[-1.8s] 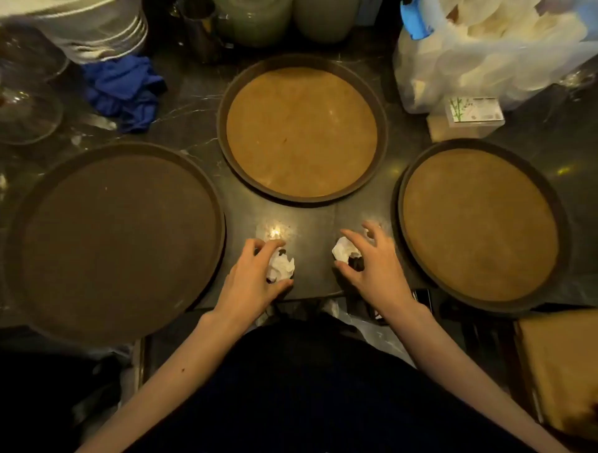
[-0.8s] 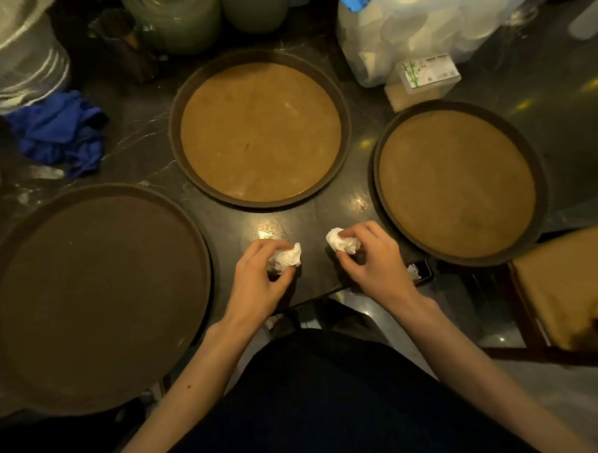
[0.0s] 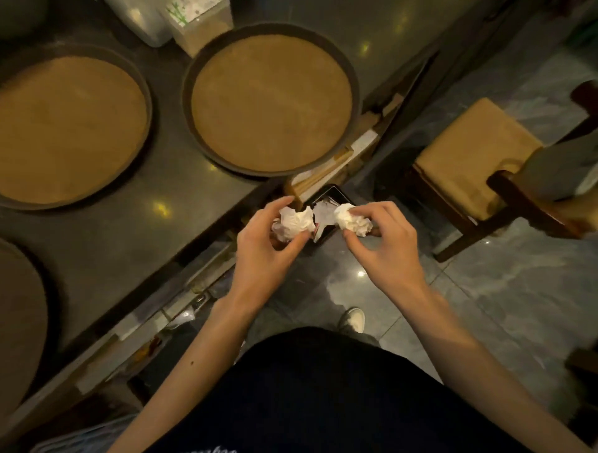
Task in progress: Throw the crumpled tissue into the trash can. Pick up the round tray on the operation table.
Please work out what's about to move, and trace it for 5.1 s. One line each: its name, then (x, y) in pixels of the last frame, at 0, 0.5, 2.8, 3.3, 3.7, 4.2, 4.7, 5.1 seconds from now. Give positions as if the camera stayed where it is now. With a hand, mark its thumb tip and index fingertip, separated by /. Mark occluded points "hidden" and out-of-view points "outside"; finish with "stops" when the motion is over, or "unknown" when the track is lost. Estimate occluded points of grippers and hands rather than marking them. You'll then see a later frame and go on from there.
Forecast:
crumpled white tissue: (294, 222) (386, 244) (323, 222) (334, 218) (354, 208) hidden hidden hidden
crumpled white tissue: (352, 219) (446, 237) (344, 213) (354, 206) (354, 206) hidden hidden hidden
left hand: (310, 232)/(296, 197) (400, 249)/(379, 229) (329, 222)/(316, 221) (338, 217)/(331, 217) (372, 216)/(361, 215) (402, 177)/(381, 164) (310, 124)/(283, 104) (256, 112)/(221, 102)
right hand: (346, 230)/(350, 213) (434, 244)/(438, 229) (346, 215)/(344, 208) (361, 210)/(359, 207) (383, 207)/(379, 200) (405, 167)/(398, 147) (346, 103)/(346, 63) (330, 76)/(333, 34)

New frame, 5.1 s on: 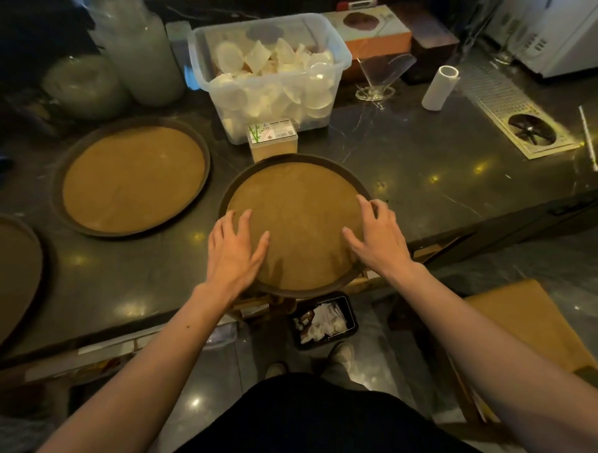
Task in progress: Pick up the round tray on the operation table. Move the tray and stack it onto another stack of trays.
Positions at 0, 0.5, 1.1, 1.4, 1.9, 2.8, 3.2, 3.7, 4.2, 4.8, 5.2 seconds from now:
round tray with tan liner: (297, 225) (297, 225) (297, 230) (291, 231) (267, 248) (114, 378) outside outside outside outside outside
left hand: (265, 234)/(245, 212) (252, 230)/(216, 217) (238, 218)/(211, 217) (223, 217)/(202, 213) (181, 236)/(163, 233) outside outside outside outside outside outside
right hand: (345, 227)/(362, 195) (357, 212)/(373, 182) (352, 209)/(372, 202) (352, 207)/(372, 201) (337, 214)/(354, 207) (183, 286)/(200, 263) (33, 329)/(58, 298) outside/(32, 261) (2, 253)/(33, 233) outside/(27, 230) (2, 251)/(32, 230)

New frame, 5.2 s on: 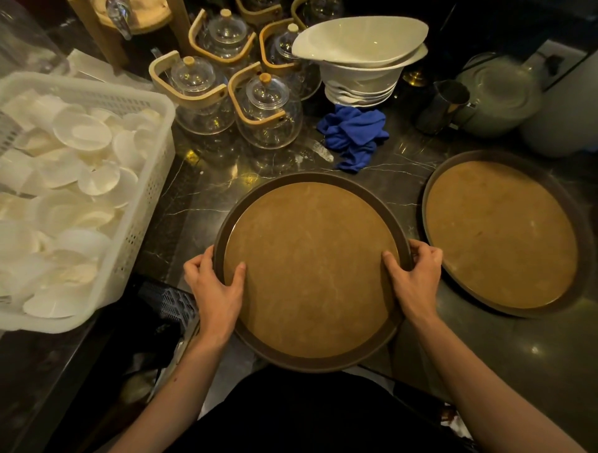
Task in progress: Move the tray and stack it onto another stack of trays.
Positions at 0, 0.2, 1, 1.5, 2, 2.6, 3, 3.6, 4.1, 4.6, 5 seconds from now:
round tray with tan liner: (312, 270) (312, 270) (312, 270) (314, 270) (316, 270) (330, 259) (426, 255) (532, 277) (518, 251) (508, 246) (508, 240)
dark brown round tray: hidden hidden hidden hidden (310, 262) (325, 257) (402, 250) (485, 268) hidden hidden hidden
left hand: (244, 262)/(212, 245) (244, 263)/(212, 245) (246, 261)/(212, 243) (254, 275)/(207, 258) (251, 267)/(207, 270) (259, 233)/(227, 227) (358, 210)/(326, 196) (460, 227)/(432, 207) (444, 201)/(436, 190) (438, 203)/(430, 192) (437, 198)/(427, 187)
right hand: (384, 251)/(406, 240) (383, 251)/(404, 241) (386, 251)/(406, 236) (385, 264)/(410, 236) (378, 256)/(400, 242) (413, 252)/(431, 255) (526, 267)/(544, 276) outside outside outside outside

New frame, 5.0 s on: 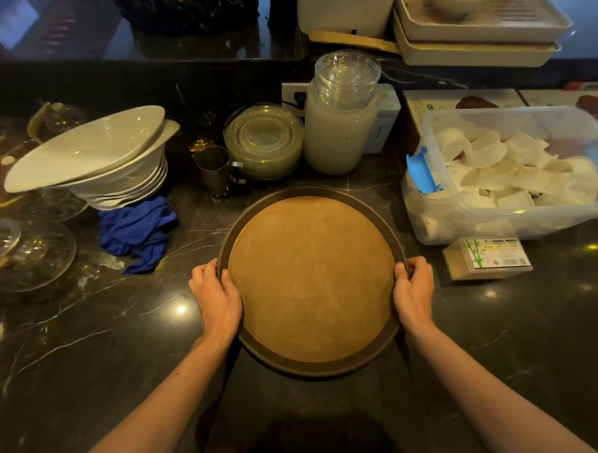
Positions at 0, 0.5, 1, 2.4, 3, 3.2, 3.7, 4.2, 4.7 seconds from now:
round tray with tan liner: (311, 279) (311, 268) (310, 271) (308, 279) (307, 306) (301, 305) (272, 327) outside hidden
round tray with tan liner: hidden hidden hidden (309, 280) (310, 288) (307, 280) (280, 268) hidden hidden
left hand: (224, 270)/(218, 258) (226, 258)/(218, 248) (229, 263)/(217, 249) (247, 256)/(221, 248) (232, 273)/(205, 252) (218, 269)/(188, 239) (103, 311)/(38, 248) unknown
right hand: (400, 262)/(400, 264) (397, 252)/(398, 252) (391, 256)/(400, 247) (367, 259)/(392, 230) (382, 287)/(415, 248) (393, 285)/(433, 239) (421, 283)/(470, 193) outside/(8, 394) unknown

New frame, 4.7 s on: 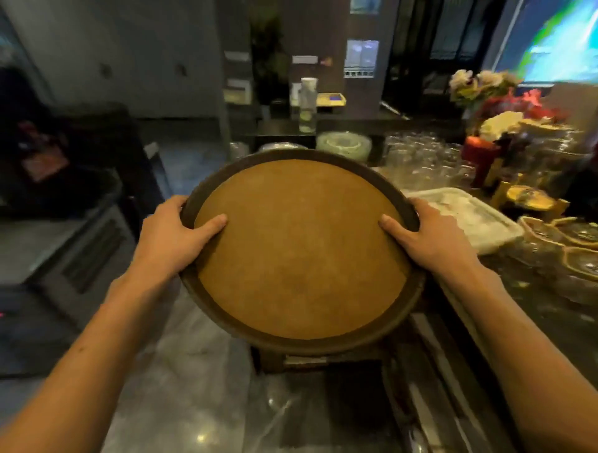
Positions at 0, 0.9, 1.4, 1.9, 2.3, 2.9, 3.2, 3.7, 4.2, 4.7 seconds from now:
round tray with tan liner: (303, 249) (68, 228) (47, 189) (85, 152) (120, 125) (124, 115) (116, 109) (100, 108) (94, 111) (93, 110)
left hand: (227, 211)/(198, 198) outside outside (24, 133)/(5, 131) (71, 111)/(51, 109) (86, 102)/(68, 103) (81, 102)/(67, 103) (70, 103)/(57, 103) (68, 107)/(55, 112) (68, 107)/(59, 111)
right hand: (379, 215)/(400, 201) (117, 171)/(141, 169) (90, 147)/(113, 145) (121, 123)/(144, 122) (144, 101)/(162, 102) (142, 95)/(153, 95) (131, 92)/(137, 92) (108, 96)/(104, 94) (95, 97)/(92, 95) (92, 98)/(89, 96)

